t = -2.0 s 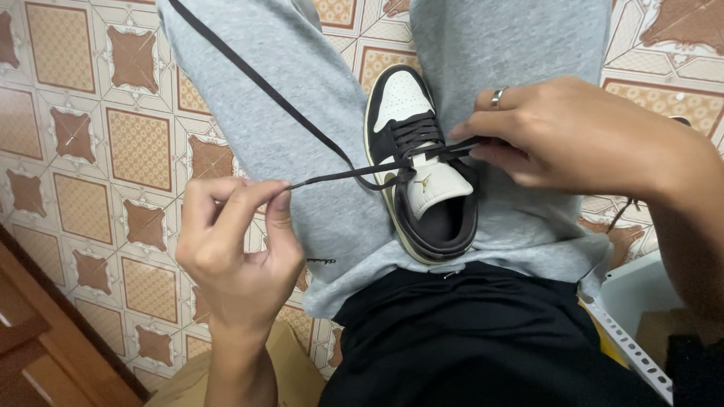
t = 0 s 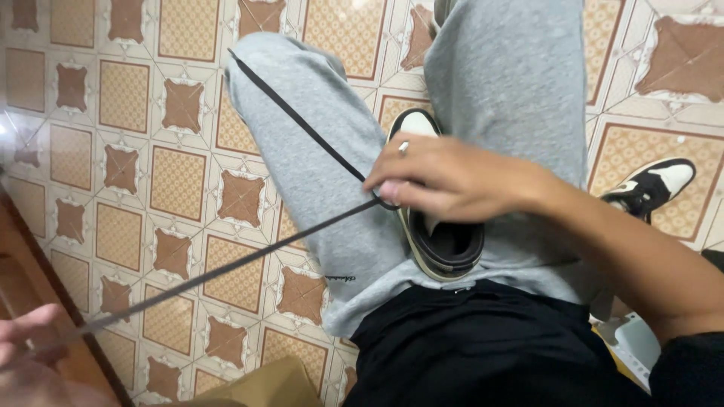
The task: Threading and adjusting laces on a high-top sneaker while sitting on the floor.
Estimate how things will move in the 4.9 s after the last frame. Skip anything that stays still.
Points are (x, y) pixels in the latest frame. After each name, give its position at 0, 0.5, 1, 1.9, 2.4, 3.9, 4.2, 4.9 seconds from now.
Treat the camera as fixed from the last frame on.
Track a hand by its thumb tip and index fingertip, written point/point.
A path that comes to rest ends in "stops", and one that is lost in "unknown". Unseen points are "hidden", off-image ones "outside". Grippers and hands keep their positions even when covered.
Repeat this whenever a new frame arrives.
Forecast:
black and white sneaker: (434, 198) (424, 188) (428, 204) (433, 195) (429, 196) (412, 194) (413, 192) (410, 185)
flat black shoelace: (339, 218) (371, 247) (381, 271) (451, 137) (474, 132) (281, 250) (373, 219) (409, 181)
right hand: (393, 188)/(373, 191) (363, 193)/(366, 192) (365, 198)/(392, 195) outside/(509, 52) outside (446, 222)/(431, 222) (452, 222)/(441, 216) (438, 214)/(440, 216)

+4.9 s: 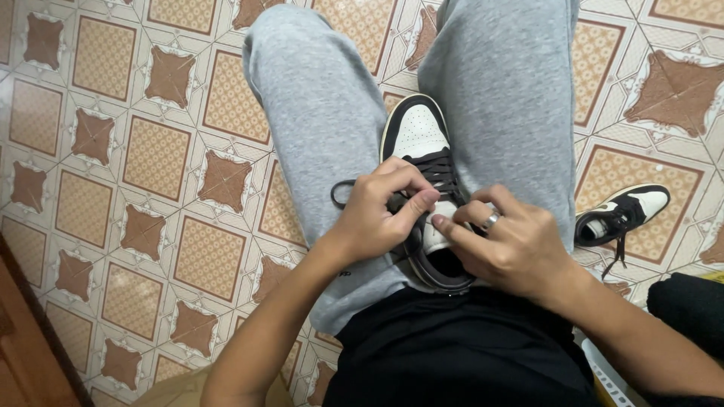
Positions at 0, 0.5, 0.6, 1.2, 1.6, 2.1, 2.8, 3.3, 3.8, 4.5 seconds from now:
black and white sneaker: (428, 192) (443, 189) (444, 186) (443, 184) (444, 183) (447, 180) (453, 177) stops
flat black shoelace: (428, 188) (436, 183) (432, 190) (431, 191) (433, 192) (434, 191) (440, 189) (432, 192) (435, 191) (449, 188)
left hand: (436, 193)/(432, 203) (430, 202)/(423, 207) (417, 208)/(413, 212) (417, 210)/(412, 217) (420, 210)/(414, 217) (417, 206)/(414, 213) (433, 199)/(420, 201) (419, 206)/(417, 210) (422, 206)/(416, 204) (435, 209)/(433, 203)
right hand: (453, 224)/(453, 226) (466, 223)/(460, 225) (468, 224)/(460, 223) (468, 236)/(458, 225) (468, 237)/(456, 229) (471, 236)/(455, 226) (475, 237)/(459, 229) (475, 239)/(456, 234) (470, 241)/(454, 238) (452, 239)/(443, 233)

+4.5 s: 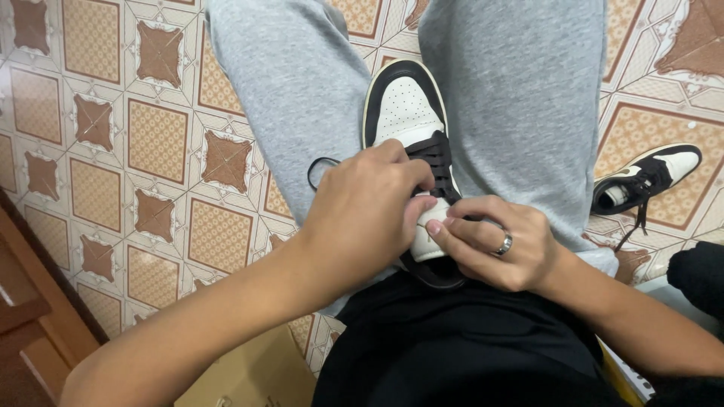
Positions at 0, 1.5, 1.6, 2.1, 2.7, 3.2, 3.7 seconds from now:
black and white sneaker: (423, 170) (433, 170) (431, 171) (422, 204) (382, 164) (389, 219) (405, 188)
flat black shoelace: (437, 175) (444, 174) (445, 172) (449, 177) (305, 229) (626, 145) (453, 163)
left hand: (421, 199)/(419, 192) (418, 198)/(413, 186) (418, 202)/(417, 183) (453, 166)/(450, 164) (642, 172)/(654, 175) (568, 130)/(589, 99) (406, 185)/(405, 181)
right hand: (443, 230)/(432, 225) (446, 232)/(438, 234) (445, 232)/(439, 234) (437, 212)/(435, 222) (451, 215)/(451, 180) (518, 145)/(516, 132) (637, 48)/(585, 124)

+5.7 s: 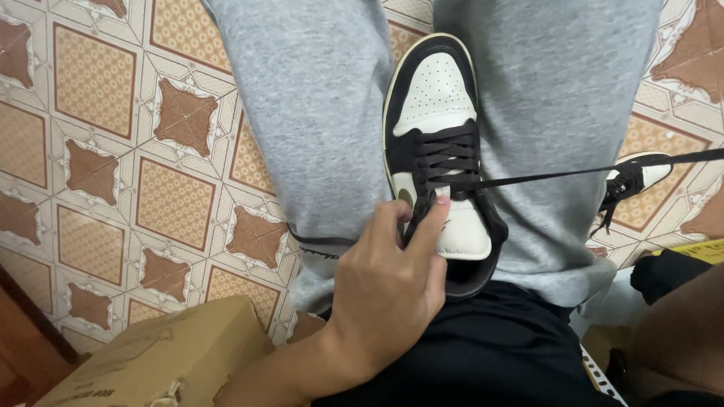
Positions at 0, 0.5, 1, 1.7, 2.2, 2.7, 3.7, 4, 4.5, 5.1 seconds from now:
black and white sneaker: (445, 165) (447, 163) (459, 157) (450, 150) (451, 152) (454, 154) (445, 159) (465, 168) (467, 172) (463, 179)
flat black shoelace: hidden hidden (483, 175) (464, 164) (469, 169) (469, 172) (473, 172) (491, 173) (480, 159) (482, 141)
left hand: (429, 255)/(441, 198) (427, 253)/(441, 206) (436, 241)/(435, 191) (417, 218)/(413, 167) (419, 216)/(437, 179) (425, 218)/(442, 178) (450, 188)/(439, 211) (449, 180)/(442, 180) (444, 199)/(446, 168) (454, 176)/(452, 170)

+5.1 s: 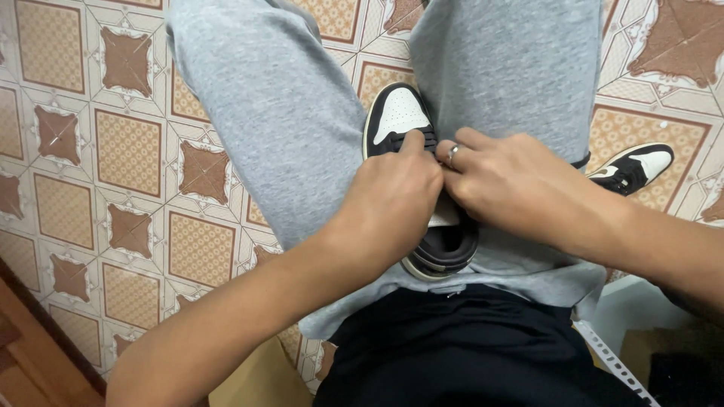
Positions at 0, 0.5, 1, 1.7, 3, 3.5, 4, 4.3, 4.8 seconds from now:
black and white sneaker: (419, 181) (416, 173) (412, 187) (409, 183) (412, 165) (410, 185) (403, 175) stops
flat black shoelace: (428, 144) (427, 160) (447, 196) (427, 174) (434, 171) (429, 178) (451, 166) (434, 166) (402, 143)
left hand: (418, 180)/(416, 174) (402, 196)/(405, 172) (407, 215)/(405, 200) (393, 184)/(389, 189) (389, 194)/(382, 200) (387, 202)/(381, 203) (403, 181)/(401, 186) (396, 184)/(395, 189) (392, 183)/(388, 176)
right hand: (460, 182)/(453, 174) (472, 184)/(465, 173) (468, 200)/(484, 195) (493, 167)/(507, 160) (517, 179)/(498, 171) (513, 151)/(522, 159) (556, 152)/(538, 145) (452, 178)/(454, 148) (431, 173)/(434, 157)

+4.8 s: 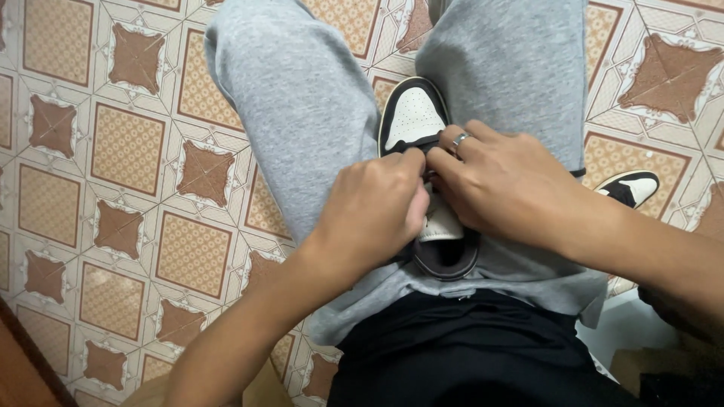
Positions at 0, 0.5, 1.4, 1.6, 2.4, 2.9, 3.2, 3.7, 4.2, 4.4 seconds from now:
black and white sneaker: (428, 177) (428, 178) (428, 176) (430, 175) (433, 171) (435, 167) stops
flat black shoelace: (424, 149) (425, 172) (432, 170) (435, 170) (454, 178) (462, 177) stops
left hand: (414, 185)/(411, 178) (401, 193)/(398, 185) (394, 185)/(390, 188) (393, 179)/(399, 173) (408, 179)/(404, 192) (426, 183)/(432, 158) (429, 190)/(429, 182) (424, 190)/(426, 184) (418, 180)/(425, 180) (412, 181)/(423, 169)
right hand: (448, 179)/(452, 164) (450, 174)/(477, 177) (500, 159)/(482, 154) (511, 165)/(478, 156) (546, 176)/(527, 180) (581, 185)/(565, 179) (578, 192)/(567, 170) (596, 179)/(577, 165) (615, 199)/(598, 193) (583, 201)/(580, 190)

